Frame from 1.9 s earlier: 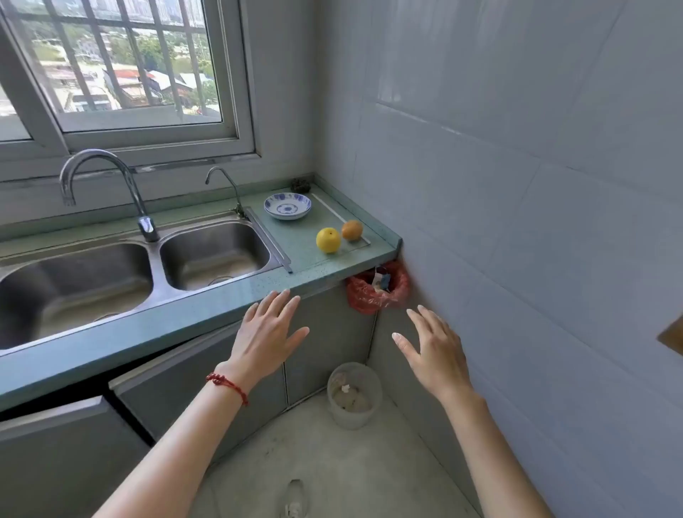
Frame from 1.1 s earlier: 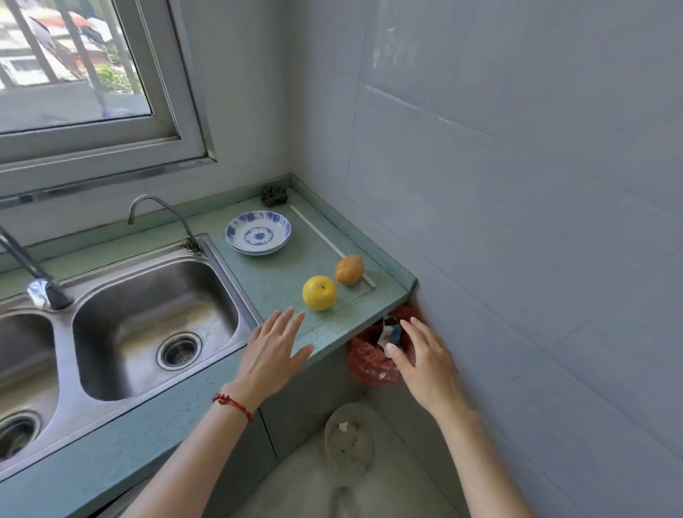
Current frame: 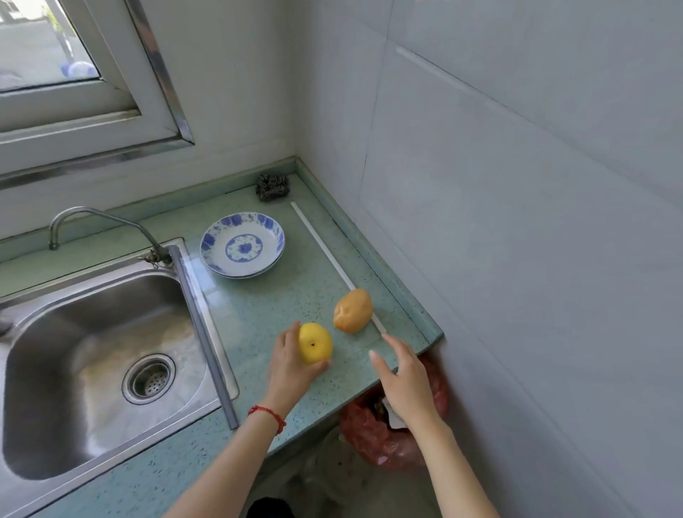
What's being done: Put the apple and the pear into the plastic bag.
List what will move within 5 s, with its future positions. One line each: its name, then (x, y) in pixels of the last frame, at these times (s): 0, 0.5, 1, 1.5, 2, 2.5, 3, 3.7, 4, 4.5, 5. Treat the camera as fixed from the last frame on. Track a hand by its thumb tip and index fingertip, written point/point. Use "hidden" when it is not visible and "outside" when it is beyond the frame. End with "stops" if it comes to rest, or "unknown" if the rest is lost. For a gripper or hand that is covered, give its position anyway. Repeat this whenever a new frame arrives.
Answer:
yellow apple: (314, 343) (276, 339) (248, 343) (216, 383) outside outside outside hidden hidden hidden hidden
tan pear: (353, 310) (353, 310) (342, 306) (303, 331) (251, 414) outside outside hidden hidden hidden hidden
left hand: (332, 361)/(299, 320) (290, 346)/(263, 320) (260, 347)/(232, 324) (227, 384)/(198, 368) outside outside unknown
right hand: (371, 350)/(381, 328) (347, 304)/(379, 297) (321, 306)/(354, 286) (286, 341)/(306, 307) (238, 439)/(239, 389) outside outside unknown

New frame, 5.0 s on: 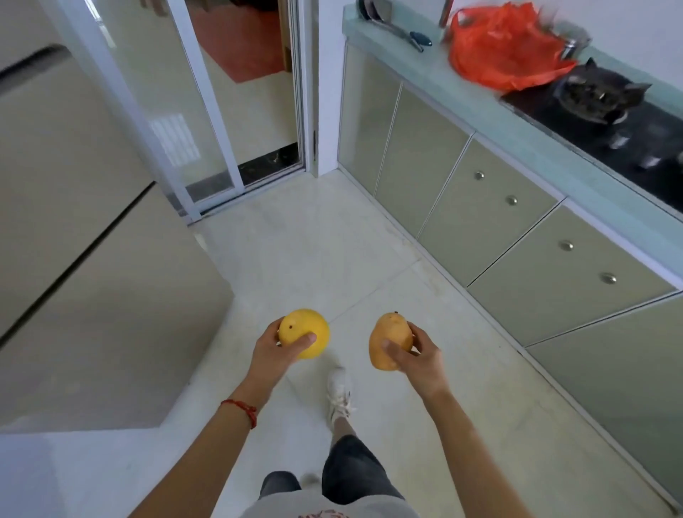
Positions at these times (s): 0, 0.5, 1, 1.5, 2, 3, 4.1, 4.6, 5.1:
yellow apple: (304, 333) (314, 215) (311, 143) (326, 115) (390, 89) (467, 57) (514, 59) stops
tan pear: (391, 341) (384, 207) (366, 137) (372, 109) (429, 104) (498, 59) (533, 61) stops
left hand: (317, 336)/(298, 318) (326, 192)/(309, 199) (320, 120)/(307, 124) (331, 93)/(322, 94) (400, 59)/(392, 73) (477, 31)/(473, 36) (529, 34)/(519, 45) (529, 34)/(516, 48) (515, 41)/(505, 43)
right hand: (383, 341)/(400, 320) (378, 200)/(390, 191) (360, 127)/(373, 125) (367, 98)/(380, 99) (424, 91)/(439, 98) (495, 46)/(511, 56) (531, 48)/(548, 59) (529, 46)/(549, 59) (531, 44)/(548, 53)

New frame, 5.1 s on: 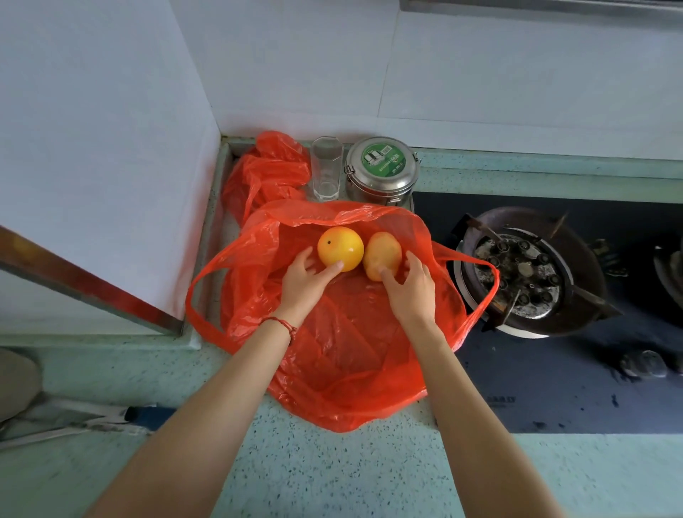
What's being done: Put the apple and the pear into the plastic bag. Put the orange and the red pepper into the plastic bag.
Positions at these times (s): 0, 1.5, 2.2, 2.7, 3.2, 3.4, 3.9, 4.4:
left hand: (342, 265)/(312, 249) outside outside outside outside outside outside outside
right hand: (382, 265)/(410, 248) outside outside outside outside outside outside outside

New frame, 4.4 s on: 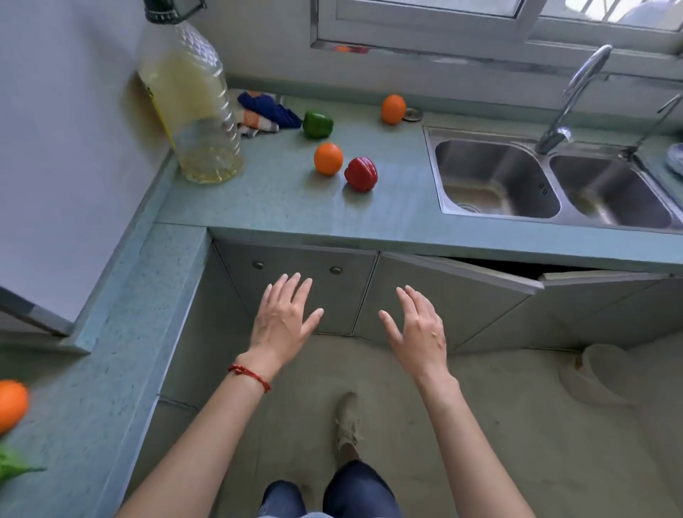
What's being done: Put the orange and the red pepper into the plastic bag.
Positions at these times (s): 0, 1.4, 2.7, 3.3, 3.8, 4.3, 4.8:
orange: (329, 158) (330, 160) (278, 192) (221, 321) outside outside outside
red bell pepper: (361, 174) (360, 173) (321, 173) (252, 253) (201, 428) outside outside
left hand: (320, 307)/(305, 278) (339, 161)/(320, 145) (291, 176)/(265, 192) (231, 303)/(206, 325) outside outside outside
right hand: (384, 313)/(402, 290) (350, 170)/(369, 160) (317, 164)/(315, 163) (248, 250)/(238, 241) (197, 441)/(169, 431) outside outside

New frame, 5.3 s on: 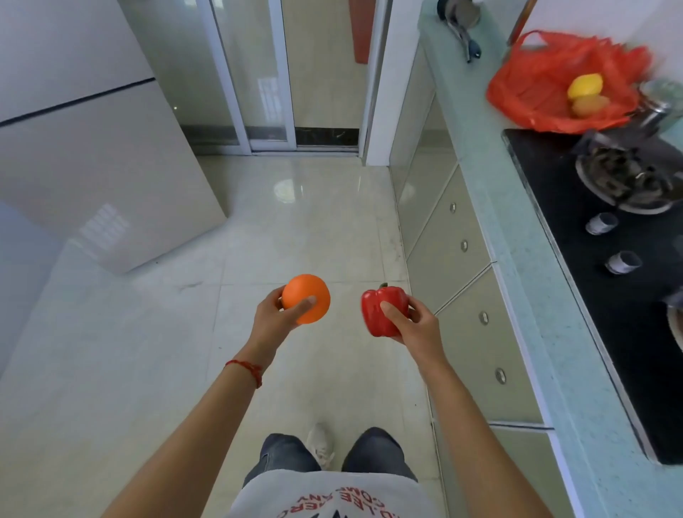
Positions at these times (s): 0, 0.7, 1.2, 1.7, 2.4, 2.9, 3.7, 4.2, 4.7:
orange: (306, 298) (324, 165) (325, 112) (329, 79) (401, 72) (460, 82) (524, 85) (552, 96) (557, 101)
red bell pepper: (384, 310) (391, 165) (379, 114) (372, 81) (438, 75) (478, 94) (548, 83) (567, 101) (567, 112)
left hand: (311, 296)/(294, 283) (332, 148)/(316, 149) (330, 93)/(319, 97) (332, 56)/(322, 62) (408, 51)/(402, 54) (465, 58)/(464, 64) (532, 61)/(533, 66) (571, 70)/(560, 84) (576, 73)/(565, 91)
right hand: (381, 304)/(396, 294) (390, 150)/(397, 152) (376, 97)/(384, 104) (370, 64)/(378, 72) (439, 54)/(447, 72) (483, 78)/(491, 97) (556, 70)/(560, 82) (580, 74)/(578, 109) (578, 92)/(587, 121)

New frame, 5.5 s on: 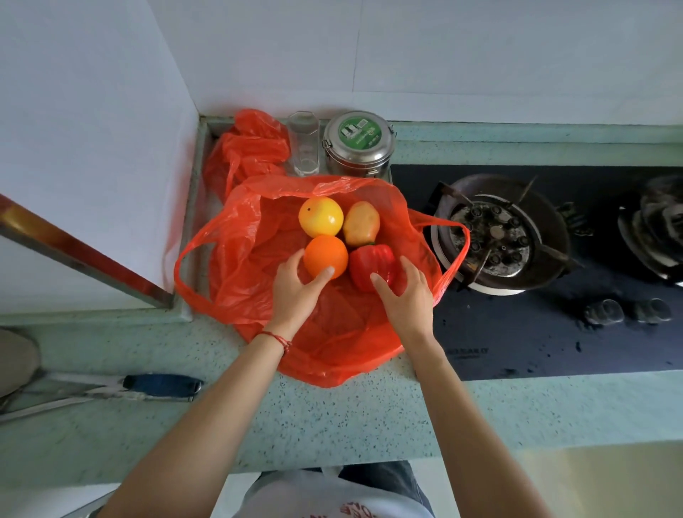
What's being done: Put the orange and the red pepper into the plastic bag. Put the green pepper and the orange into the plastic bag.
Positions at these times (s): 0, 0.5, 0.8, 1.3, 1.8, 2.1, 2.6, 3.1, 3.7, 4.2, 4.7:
left hand: (332, 268)/(306, 251) (387, 333)/(375, 296) (447, 388)/(441, 350) outside outside outside outside outside outside outside outside
right hand: (374, 271)/(404, 252) (422, 349)/(454, 329) (495, 426)/(531, 416) outside outside outside outside outside outside outside outside

